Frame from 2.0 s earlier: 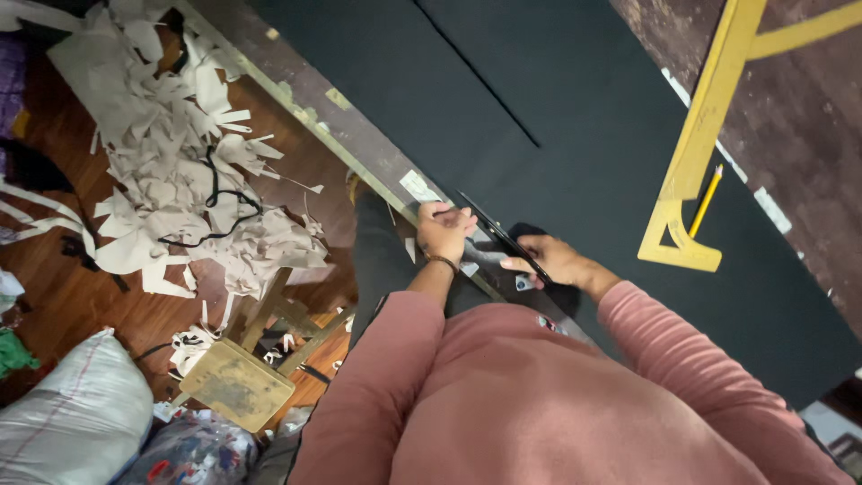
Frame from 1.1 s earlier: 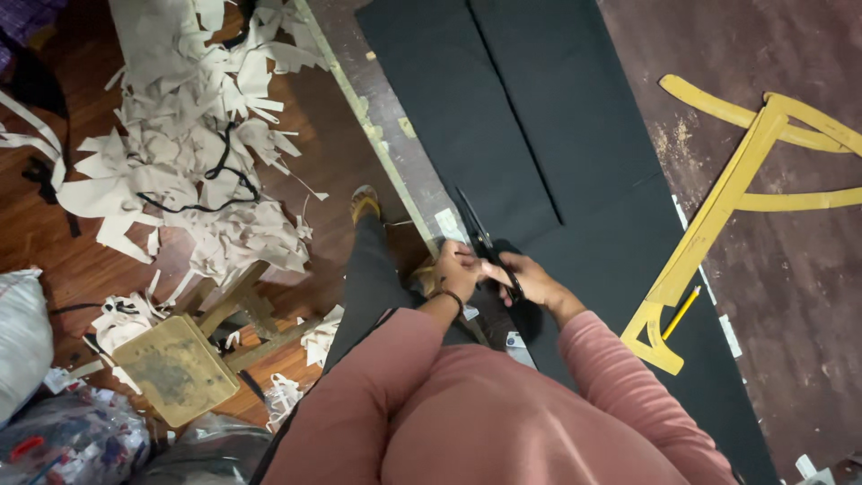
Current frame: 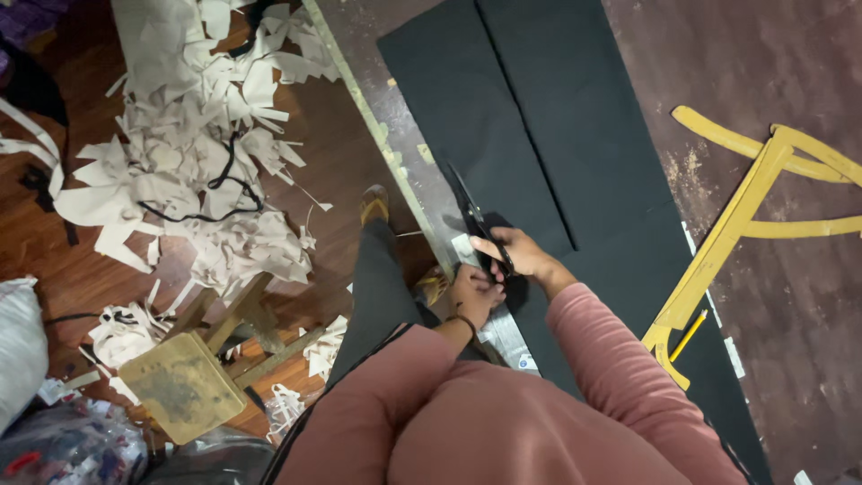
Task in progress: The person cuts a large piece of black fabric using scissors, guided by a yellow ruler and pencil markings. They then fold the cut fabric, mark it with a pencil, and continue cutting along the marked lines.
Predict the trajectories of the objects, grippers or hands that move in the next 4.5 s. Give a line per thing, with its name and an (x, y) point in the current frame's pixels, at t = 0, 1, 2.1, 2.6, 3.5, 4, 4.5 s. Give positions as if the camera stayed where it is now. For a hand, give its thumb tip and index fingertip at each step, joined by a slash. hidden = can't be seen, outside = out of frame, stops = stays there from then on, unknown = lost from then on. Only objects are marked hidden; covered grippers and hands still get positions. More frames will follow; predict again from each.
black-handled tailor scissors: (482, 225) (472, 204) (443, 137) (429, 113) (506, 218) (600, 352) (599, 350)
yellow collar pattern template: (725, 232) (725, 232) (725, 232) (725, 232) (725, 232) (725, 232) (739, 213)
thin black fabric offcut: (480, 279) (443, 193) (452, 200) (445, 185) (317, 160) hidden hidden
left hand: (497, 286)/(480, 276) (439, 162)/(439, 164) (432, 161)/(436, 162) (434, 158)/(437, 163) (249, 169)/(225, 158) (482, 252)/(490, 244) (423, 271)/(424, 261)
right hand: (470, 243)/(487, 257) (462, 221)/(475, 236) (433, 155)/(446, 174) (422, 137)/(442, 155) (511, 253)/(523, 252) (560, 378)/(586, 376) (668, 303)/(698, 300)

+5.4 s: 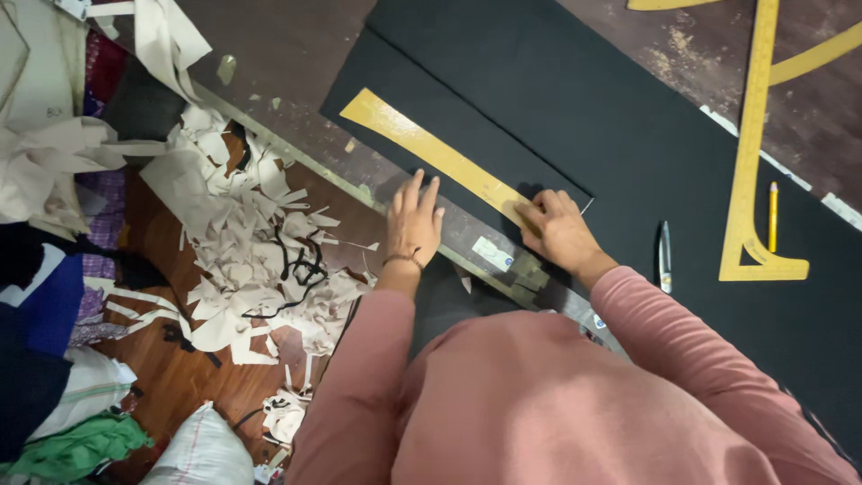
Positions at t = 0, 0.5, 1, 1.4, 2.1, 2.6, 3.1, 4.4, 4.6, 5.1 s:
yellow L-shaped ruler: (750, 141) (750, 141) (750, 141) (750, 141) (750, 141) (746, 167) (745, 163) (546, 207) (545, 180) (519, 156)
yellow pencil: (773, 217) (773, 217) (773, 217) (773, 217) (773, 217) (769, 205) (761, 211) (579, 244) (576, 214) (634, 235)
folded black fabric panel: (455, 145) (455, 145) (455, 145) (455, 145) (455, 145) (455, 145) (455, 145) (483, 135) (492, 118) (491, 109)
left hand: (439, 210)/(436, 179) (440, 205)/(435, 175) (435, 198)/(434, 164) (434, 196)/(431, 165) (438, 199)/(437, 169) (470, 238)/(493, 213) (477, 236)/(494, 212) (493, 120)/(506, 107) (523, 77)/(520, 76) (358, 26)/(360, 17)
right hand: (524, 232)/(520, 208) (556, 226)/(559, 215) (547, 229)/(552, 218) (542, 227)/(548, 219) (729, 203)/(736, 207) (764, 215)/(771, 214) (724, 218)/(753, 218) (562, 260)/(587, 242) (566, 229)/(587, 216) (612, 227)/(620, 232)

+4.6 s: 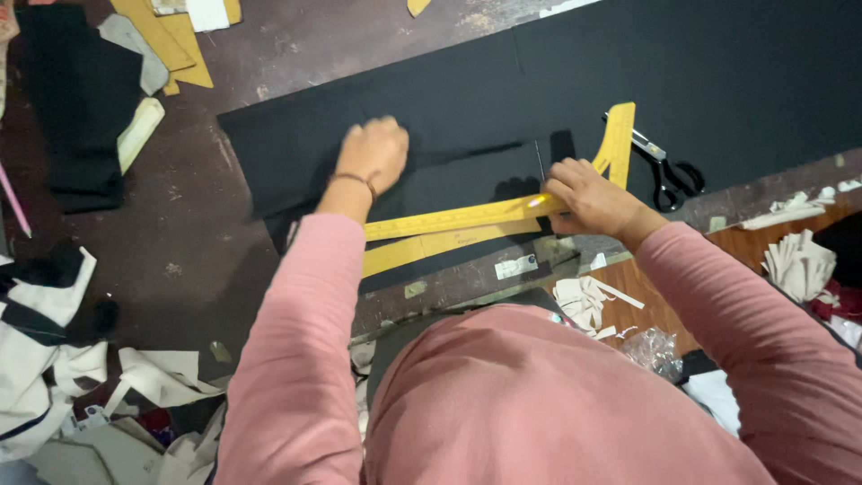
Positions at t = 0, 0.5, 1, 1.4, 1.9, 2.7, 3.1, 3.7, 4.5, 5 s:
yellow L-shaped ruler: (498, 212) (456, 190) (444, 202) (439, 207) stops
yellow pencil: (543, 201) (594, 152) (578, 159) stops
left hand: (402, 149)/(399, 149) (265, 242)/(261, 236) (282, 248)/(270, 246) (278, 260)/(270, 255) (280, 264)/(272, 259) (279, 266)/(271, 260) (281, 266)/(273, 260) (283, 264)/(275, 259) (280, 268)/(285, 258) (283, 273)/(308, 254)
right hand: (547, 217)/(551, 196) (573, 163)/(582, 159) (555, 174)/(563, 164) (548, 180)/(555, 172) stops

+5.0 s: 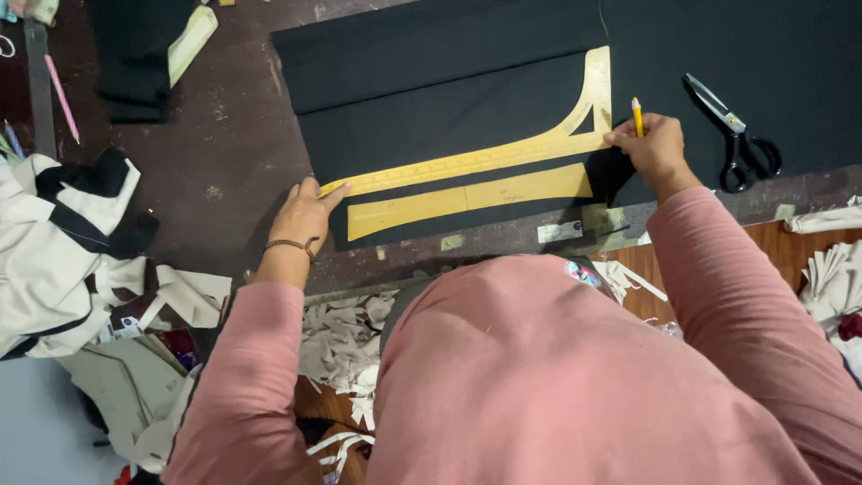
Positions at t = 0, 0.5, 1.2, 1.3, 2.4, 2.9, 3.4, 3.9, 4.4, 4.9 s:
yellow L-shaped ruler: (488, 159) (486, 157) (485, 158) (484, 157) (482, 159) (488, 159) (477, 158) (489, 147) (517, 92) (619, 27)
yellow pencil: (638, 120) (658, 115) (392, 190) (388, 188) (539, 162) (626, 149) (528, 137) (571, 111) (611, 70) (710, 24)
left hand: (320, 206)/(347, 191) (316, 203)/(345, 189) (330, 192)/(350, 189) (329, 192)/(348, 189) (317, 201)/(347, 188) (318, 199)/(348, 190) (318, 231)/(321, 190) (550, 262)/(549, 230) (576, 257)/(557, 213) (564, 252)/(558, 213)
right hand: (608, 138)/(617, 132) (661, 137)/(662, 116) (410, 198)/(400, 195) (407, 197)/(396, 194) (559, 169)/(552, 169) (653, 152)/(640, 155) (547, 156)/(536, 127) (593, 138)/(585, 103) (641, 111)/(622, 69) (729, 100)/(736, 92)

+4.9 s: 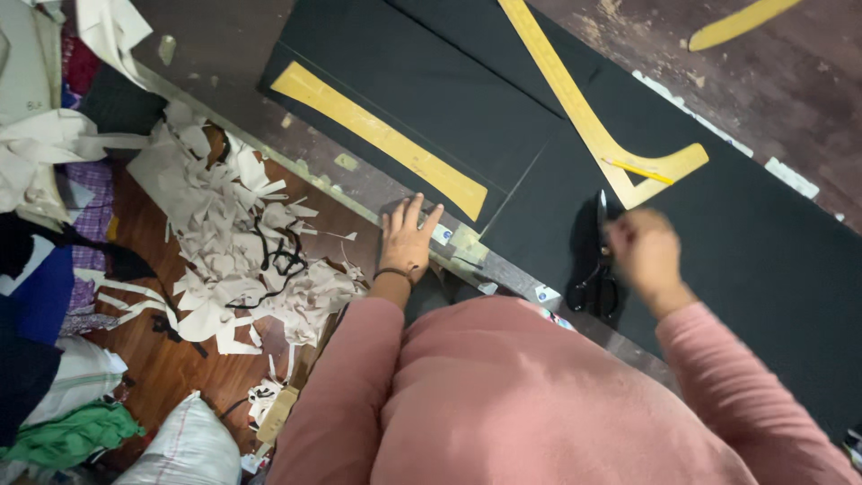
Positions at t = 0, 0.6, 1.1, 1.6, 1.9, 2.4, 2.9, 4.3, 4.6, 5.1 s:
black-handled tailor scissors: (602, 253) (607, 257) (572, 230) (554, 220) (555, 219) (547, 212) (538, 204) (481, 170) (470, 165) (444, 149)
left hand: (418, 240)/(439, 209) (433, 246)/(456, 215) (436, 246)/(459, 215) (438, 240)/(458, 217) (439, 238)/(460, 216) (440, 238)/(459, 216) (436, 230)/(448, 211) (437, 232)/(448, 212) (436, 232)/(446, 212) (424, 213)/(437, 189)
right hand: (611, 230)/(618, 229) (588, 304)/(610, 293) (582, 259)/(586, 260) (566, 250)/(575, 247) (564, 251)/(579, 249) (550, 244)/(572, 243) (540, 237)/(562, 236) (485, 203)/(510, 203) (473, 195)/(498, 197) (449, 183)/(478, 185)

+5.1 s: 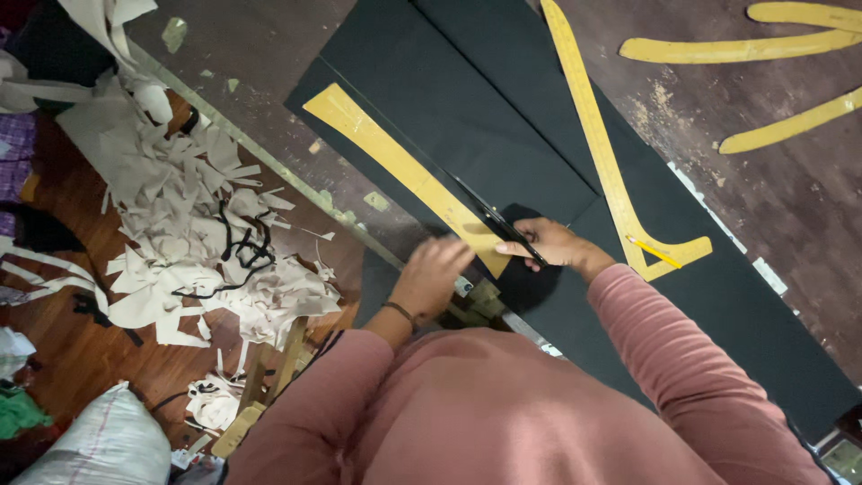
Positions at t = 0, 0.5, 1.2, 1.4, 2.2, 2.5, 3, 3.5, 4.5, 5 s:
black-handled tailor scissors: (496, 220) (474, 197) (445, 170) (439, 165) (402, 133) (392, 124) (366, 97) (449, 124) (595, 283) (595, 283)
yellow collar pattern template: (409, 171) (409, 171) (409, 171) (409, 171) (409, 171) (409, 171) (409, 171) (409, 179) (249, 19) outside
rectangular black fabric strip: hidden hidden hidden hidden (389, 169) (389, 169) (389, 169) (389, 169) (370, 133) (301, 39)
left hand: (456, 271)/(475, 251) (414, 237)/(416, 209) (410, 237)/(414, 208) (408, 236)/(414, 207) (408, 235)/(414, 207) (407, 234)/(413, 208) (406, 232)/(413, 208) (407, 209)/(407, 193) (260, 51)/(256, 8) outside
right hand: (493, 252)/(518, 255) (473, 231)/(499, 235) (442, 203)/(471, 208) (436, 200)/(466, 204) (404, 170)/(434, 178) (390, 160)/(420, 169) (367, 133)/(400, 146) (445, 178)/(476, 173) (370, 149)/(362, 129) (318, 89)/(335, 99)

